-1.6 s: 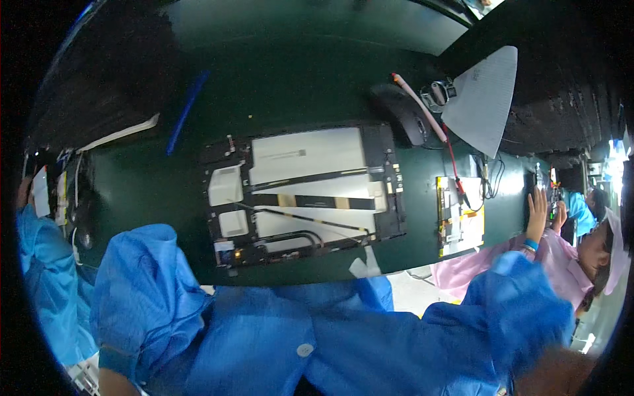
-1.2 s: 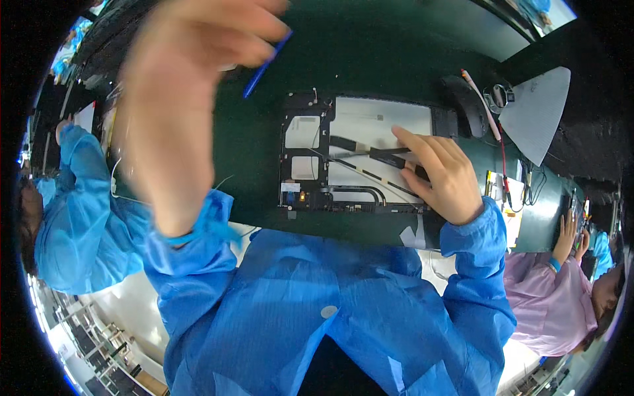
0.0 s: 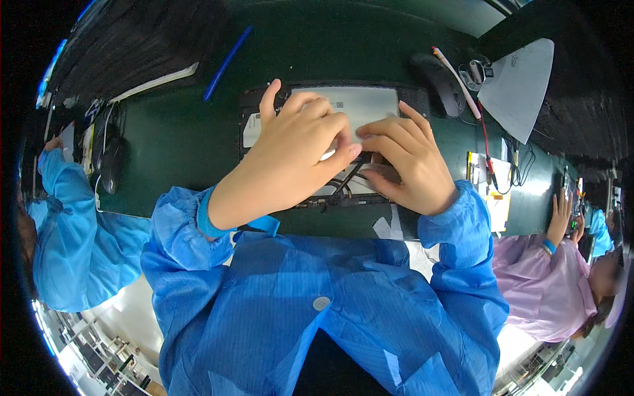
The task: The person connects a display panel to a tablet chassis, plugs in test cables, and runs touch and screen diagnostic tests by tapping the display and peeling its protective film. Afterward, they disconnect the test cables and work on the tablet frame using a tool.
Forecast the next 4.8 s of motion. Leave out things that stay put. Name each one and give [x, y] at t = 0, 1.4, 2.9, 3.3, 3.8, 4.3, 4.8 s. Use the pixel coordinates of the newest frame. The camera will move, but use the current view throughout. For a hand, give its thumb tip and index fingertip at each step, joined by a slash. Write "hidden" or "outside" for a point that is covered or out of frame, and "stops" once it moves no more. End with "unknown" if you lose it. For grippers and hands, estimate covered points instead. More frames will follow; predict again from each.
black tablet display panel with flex cables: [339, 144] [328, 168] [337, 154] [326, 160] [332, 179] [394, 172] [416, 159]
clear protective film: hidden hidden [332, 157] [327, 160] [330, 179] [391, 173] [405, 159]
left hand: [345, 146]/[338, 138] [219, 107]/[249, 113] [241, 202]/[260, 159] [251, 167]/[228, 131] [261, 159]/[243, 120] [394, 174]/[414, 125] [470, 185]/[462, 182]
right hand: [376, 167]/[374, 151] [483, 311]/[432, 240] [445, 146]/[435, 126] [421, 162]/[426, 132] [428, 184]/[443, 151] [459, 197]/[470, 174] [466, 215]/[503, 191]

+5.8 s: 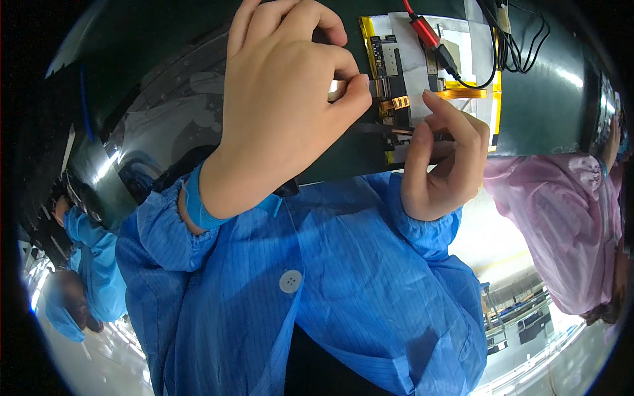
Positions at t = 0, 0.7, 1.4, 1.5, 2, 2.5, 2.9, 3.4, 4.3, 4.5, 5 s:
left hand: [360, 82]/[338, 84] [361, 82]/[340, 86] [401, 113]/[385, 93] [409, 119]/[399, 100] [401, 150]/[418, 131] [383, 115]/[403, 104] [366, 113]/[377, 103] [359, 108]/[366, 98] [356, 101]/[362, 92] [363, 109]/[368, 99] [147, 161]/[122, 116]
right hand: [414, 128]/[425, 98] [390, 125]/[398, 98] [467, 142]/[478, 128] [458, 141]/[468, 134] [438, 134]/[445, 138] [423, 122]/[435, 119] [432, 112]/[439, 103] [421, 115]/[429, 105] [399, 134]/[392, 104] [409, 135]/[400, 102] [458, 64]/[456, 36]

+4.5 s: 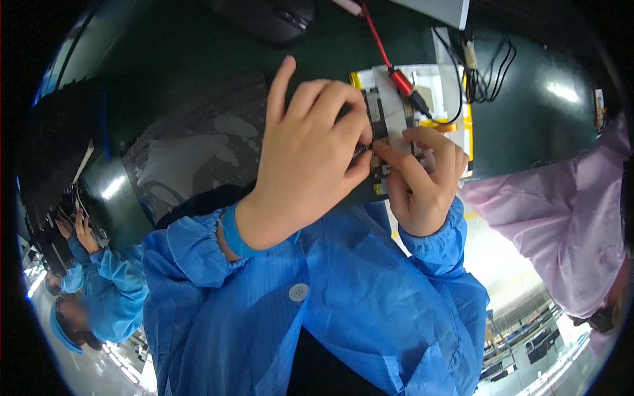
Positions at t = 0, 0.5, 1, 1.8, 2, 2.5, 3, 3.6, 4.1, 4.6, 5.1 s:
left hand: [354, 151]/[356, 142] [176, 184]/[155, 142] [110, 132]/[114, 106] [100, 167]/[112, 156] [106, 162]/[122, 144] [120, 142]/[138, 123] [119, 144]/[138, 128] [117, 146]/[124, 140] [124, 143]/[128, 140] [121, 145]/[124, 142] [128, 143]/[127, 140]
right hand: [393, 170]/[384, 144] [433, 104]/[430, 80] [446, 98]/[437, 79] [453, 93]/[447, 75] [467, 105]/[466, 83] [228, 253]/[207, 230] [218, 275]/[203, 261] [211, 280]/[202, 280] [217, 244]/[226, 231] [209, 266]/[199, 257] [208, 265]/[204, 255]

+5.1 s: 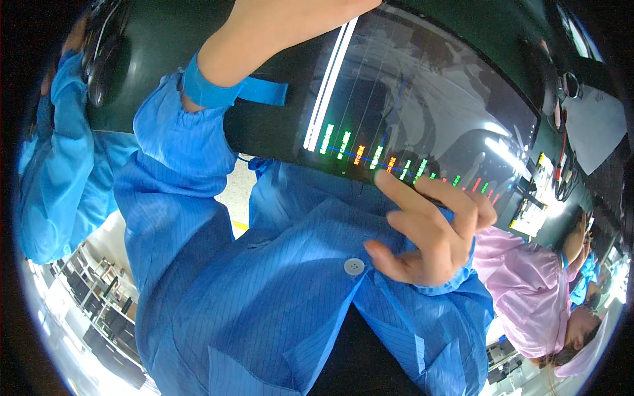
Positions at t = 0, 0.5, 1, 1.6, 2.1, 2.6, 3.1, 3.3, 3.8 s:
black tablet display panel with flex cables: [421, 114] [421, 114] [421, 114] [403, 113] [409, 109] [436, 116] [424, 114] [435, 120] [435, 120]
clear protective film: [421, 114] [429, 107] [407, 150] [312, 190] [323, 154] [322, 150] [337, 194] [412, 147] [448, 130]
left hand: outside [413, 31]/[402, 25] [375, 48]/[358, 56] [291, 13]/outside [272, 14]/outside [349, 48]/outside [297, 10]/outside [324, 14]/outside [358, 5]/outside
right hand: [366, 232]/[399, 218] [465, 220]/[510, 203] [510, 201]/[536, 192] [356, 270]/[357, 254] [360, 244]/[369, 231] [349, 275]/[354, 257] [387, 280]/[398, 262] [456, 255]/[471, 244] [539, 187]/[565, 175]

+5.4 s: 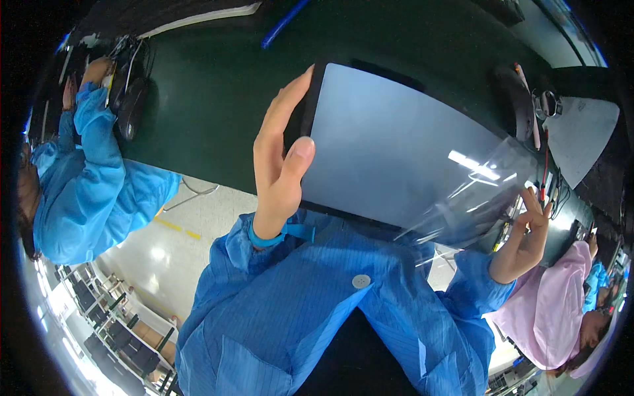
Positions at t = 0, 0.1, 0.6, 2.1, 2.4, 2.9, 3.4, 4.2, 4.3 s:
clear protective film: [466, 203] [469, 196] [448, 200] [409, 153] [417, 161] [421, 165] stops
white USB cable: hidden hidden hidden hidden hidden [439, 235] [531, 251] [531, 234] [538, 236]
left hand: [306, 141]/[308, 79] [314, 133]/[317, 75] [283, 96]/[285, 61] [295, 146]/[276, 68] [429, 180]/[453, 139] [441, 220]/[486, 188] [486, 122]/[478, 97] [447, 174]/[485, 118] [415, 198]/[454, 110]
right hand: [528, 217]/[521, 217] [523, 209]/[518, 206] [526, 222]/[534, 227] [603, 199]/[599, 172] [540, 296]/[533, 266] [476, 259]/[471, 247] [508, 246]/[494, 215] [508, 229]/[510, 202] [519, 233]/[525, 212]

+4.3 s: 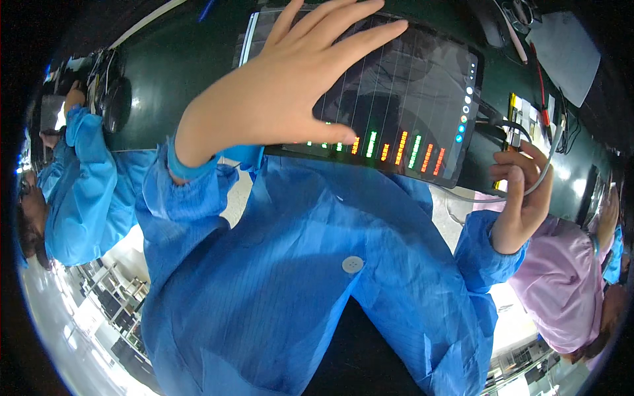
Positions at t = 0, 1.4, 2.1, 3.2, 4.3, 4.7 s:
black tablet display panel with flex cables: [362, 94] [314, 95] [317, 100] [332, 107] [332, 105] [328, 110]
clear protective film: [362, 94] [322, 94] [325, 99] [334, 106] [336, 100] [326, 103]
white USB cable: [545, 170] [457, 137] [453, 147] [456, 147] [448, 151] [448, 165]
left hand: [362, 136]/[393, 31] [214, 51]/[217, 26] [220, 41]/[226, 18] [183, 46]/[225, 19] [462, 116]/[470, 66] [460, 113]/[464, 55]
right hand: [517, 168]/[522, 141] [464, 157]/[477, 150] [464, 162]/[472, 154] [461, 160]/[468, 151] [459, 168]/[466, 155] [463, 175]/[466, 161]

